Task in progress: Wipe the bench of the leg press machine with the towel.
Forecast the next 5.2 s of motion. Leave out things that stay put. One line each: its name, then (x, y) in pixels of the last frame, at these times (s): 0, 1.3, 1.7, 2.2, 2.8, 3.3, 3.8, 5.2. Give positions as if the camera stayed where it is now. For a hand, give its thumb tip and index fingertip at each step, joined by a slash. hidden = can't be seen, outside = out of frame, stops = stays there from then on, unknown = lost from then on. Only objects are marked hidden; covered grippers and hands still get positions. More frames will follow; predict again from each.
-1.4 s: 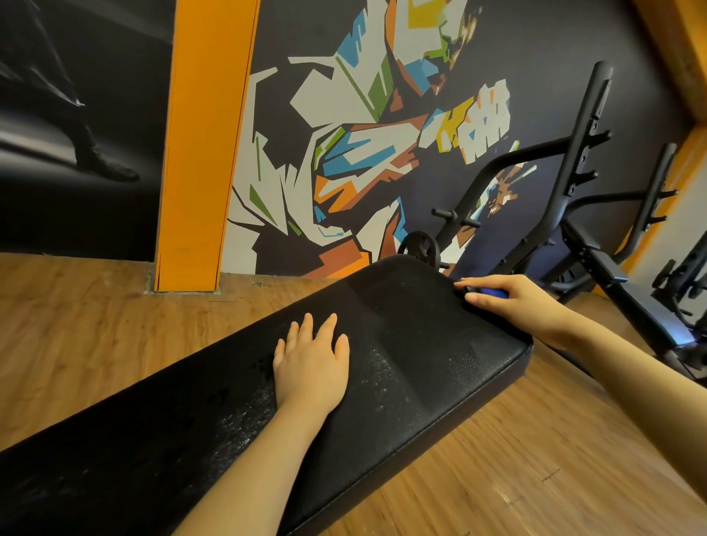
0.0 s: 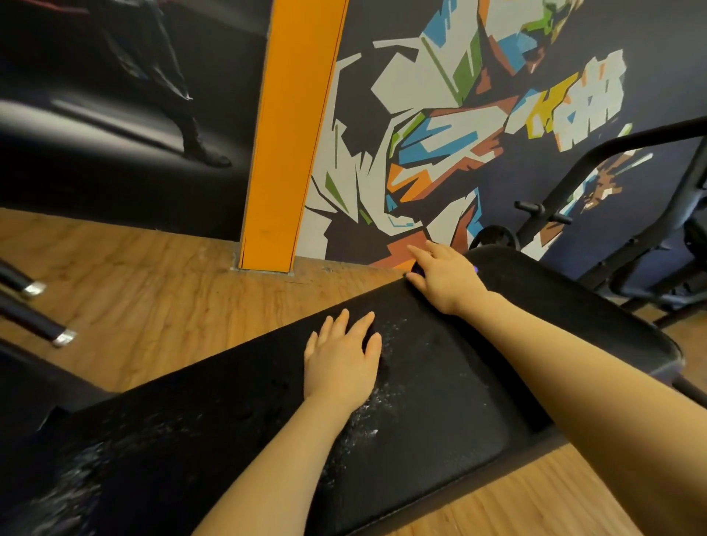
small blue towel: (433, 271) (423, 301) (426, 283) (444, 316) (437, 305) (455, 316) (432, 316) (471, 371)
right hand: (405, 271)/(411, 247) (409, 303)/(397, 289) (414, 287)/(404, 273) (428, 322)/(409, 307) (424, 308)/(411, 292) (451, 324)/(426, 286) (422, 321)/(413, 298) (461, 378)/(438, 341)

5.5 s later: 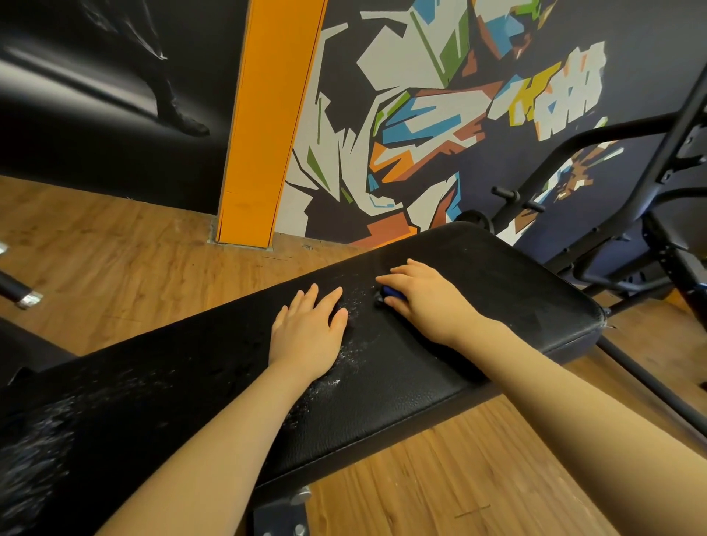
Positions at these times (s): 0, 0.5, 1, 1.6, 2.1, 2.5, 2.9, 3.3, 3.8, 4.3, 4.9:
small blue towel: (392, 293) (415, 348) (396, 321) (371, 294) (353, 253) (361, 290) (351, 257) (359, 281) (344, 268) (364, 300) (357, 302)
left hand: (341, 305)/(336, 281) (340, 306)/(335, 282) (341, 305)/(336, 282) (333, 303)/(330, 279) (333, 303)/(330, 280) (333, 304)/(329, 280) (332, 304)/(328, 280) (332, 304)/(329, 281) (334, 304)/(330, 281) (334, 305)/(331, 284) (323, 316)/(317, 290)
right hand: (386, 297)/(376, 273) (408, 355)/(390, 316) (391, 329)/(382, 289) (368, 302)/(358, 260) (346, 256)/(347, 240) (359, 291)/(347, 270) (352, 257)/(347, 246) (358, 283)/(347, 266) (340, 270)/(335, 254) (362, 305)/(348, 283) (357, 307)/(343, 289)

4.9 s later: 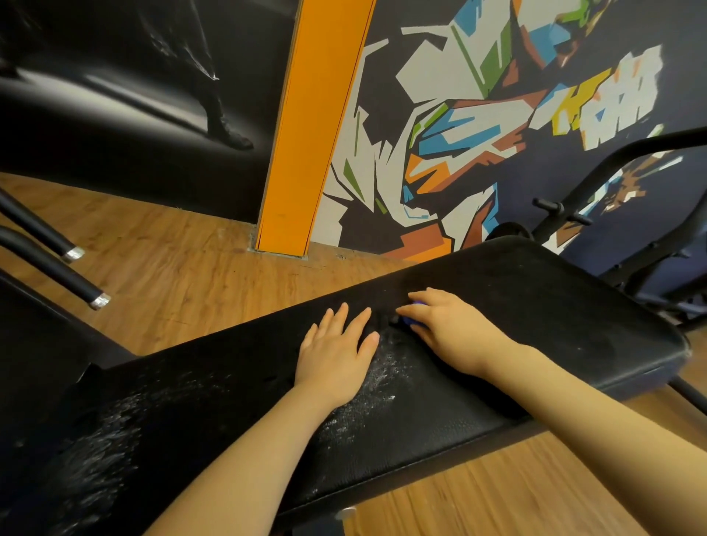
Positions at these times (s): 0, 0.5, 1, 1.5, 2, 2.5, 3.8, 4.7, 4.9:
small blue towel: (409, 317) (407, 315) (431, 344) (420, 327) (418, 345) (427, 375) (398, 287) (373, 284) (375, 298)
left hand: (373, 330)/(366, 303) (373, 332)/(366, 303) (373, 332)/(366, 304) (373, 332)/(365, 303) (368, 336)/(360, 309) (367, 340)/(357, 313) (356, 314)/(349, 294) stops
right hand: (410, 322)/(393, 303) (406, 314)/(392, 294) (429, 351)/(409, 322) (417, 331)/(403, 309) (415, 349)/(398, 321) (424, 386)/(401, 351) (398, 292)/(393, 275) (369, 287)/(367, 278) (371, 299)/(366, 287)

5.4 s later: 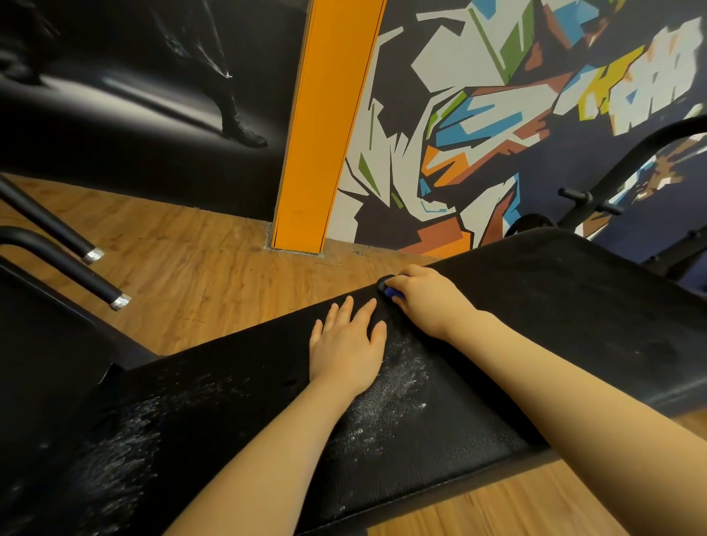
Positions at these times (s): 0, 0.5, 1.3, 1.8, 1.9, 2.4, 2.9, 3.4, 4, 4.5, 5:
small blue towel: (391, 290) (391, 291) (394, 313) (373, 282) (373, 285) (370, 305) (361, 291) (357, 301) (373, 344) (372, 317) (391, 331)
left hand: (379, 318)/(371, 293) (379, 317)/(370, 293) (380, 318)/(370, 294) (337, 330)/(326, 304) stops
right hand: (391, 292)/(385, 282) (392, 291)/(387, 283) (392, 312)/(386, 299) (365, 281)/(369, 279) (368, 282)/(368, 282) (367, 306)/(363, 293) (358, 292)/(355, 283) (354, 303)/(353, 294) (369, 347)/(358, 320) (371, 321)/(365, 300) (390, 335)/(382, 307)

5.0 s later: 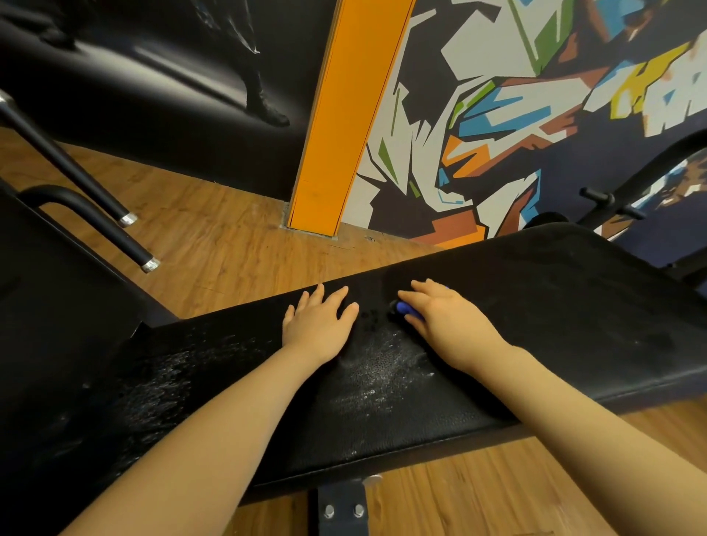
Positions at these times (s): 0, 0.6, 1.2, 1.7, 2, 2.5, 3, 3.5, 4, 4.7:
small blue towel: (405, 308) (405, 331) (392, 311) (383, 319) (381, 322) (395, 330) (420, 331) (380, 277) (387, 289) (357, 266)
left hand: (354, 302)/(345, 284) (347, 321)/(341, 296) (344, 333)/(338, 305) (340, 334)/(335, 306) (340, 335)/(336, 307) (340, 334)/(335, 306) (418, 344)/(419, 300) (385, 282)/(387, 256) (392, 298)/(401, 262) (363, 273)/(358, 237)
right hand: (405, 311)/(398, 286) (403, 333)/(397, 307) (388, 317)/(381, 292) (376, 321)/(370, 295) (375, 325)/(369, 297) (383, 349)/(377, 296) (440, 284)/(435, 269) (427, 282)/(422, 266) (421, 279)/(415, 266) (422, 280)/(417, 264)

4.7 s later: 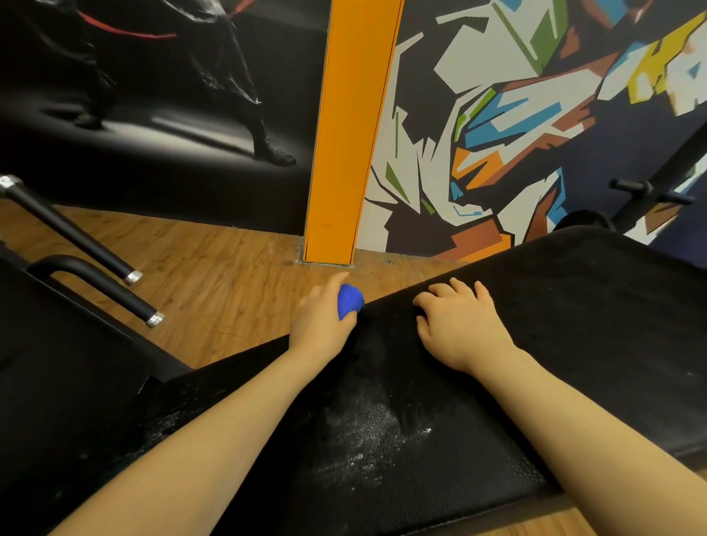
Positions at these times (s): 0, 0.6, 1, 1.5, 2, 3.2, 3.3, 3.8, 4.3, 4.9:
small blue towel: (348, 302) (367, 312) (366, 298) (371, 350) (377, 317) (346, 353) (341, 346) (344, 318) (335, 345) (313, 374)
left hand: (354, 309)/(345, 271) (366, 286)/(372, 288) (370, 282)/(369, 271) (380, 350)/(379, 319) (380, 309)/(377, 288) (351, 351)/(355, 322) (345, 342)/(348, 316) (348, 315)/(347, 295) (336, 340)/(340, 314) (317, 372)/(324, 343)
right hand: (416, 312)/(412, 294) (415, 312)/(411, 297) (415, 312)/(410, 296) (416, 313)/(404, 293) (411, 313)/(405, 295) (389, 329)/(388, 306) (390, 325)/(392, 304) (390, 329)/(393, 305) stops

